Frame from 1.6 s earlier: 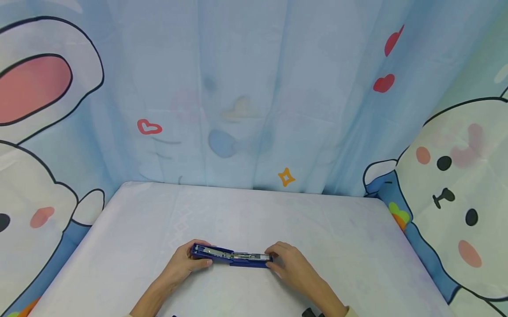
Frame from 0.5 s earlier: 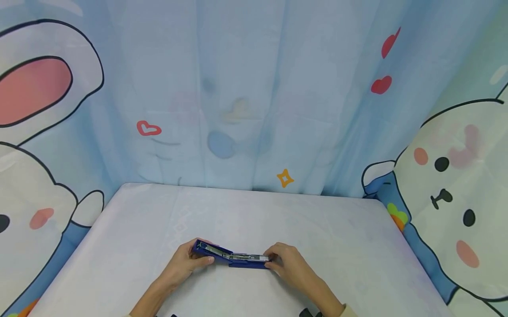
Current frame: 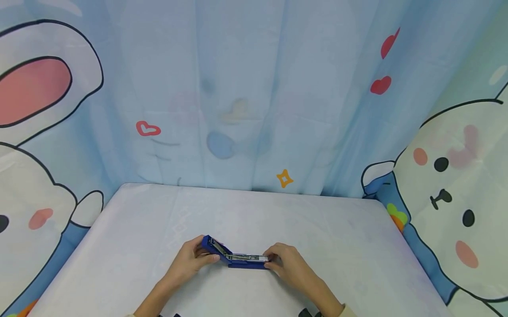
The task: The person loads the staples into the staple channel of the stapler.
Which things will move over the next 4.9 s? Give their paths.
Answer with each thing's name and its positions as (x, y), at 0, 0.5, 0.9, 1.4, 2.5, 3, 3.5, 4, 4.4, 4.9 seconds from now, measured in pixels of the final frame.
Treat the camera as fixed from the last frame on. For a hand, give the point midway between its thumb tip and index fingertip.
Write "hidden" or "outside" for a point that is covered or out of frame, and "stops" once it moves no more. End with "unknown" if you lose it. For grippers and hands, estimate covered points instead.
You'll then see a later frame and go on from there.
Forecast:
blue stapler: (235, 258) (239, 258) (242, 257) (245, 258) (248, 255) (249, 256) (251, 257) stops
left hand: (234, 248) (240, 247) (245, 244) (250, 244) (259, 247) (263, 248) (266, 250) stops

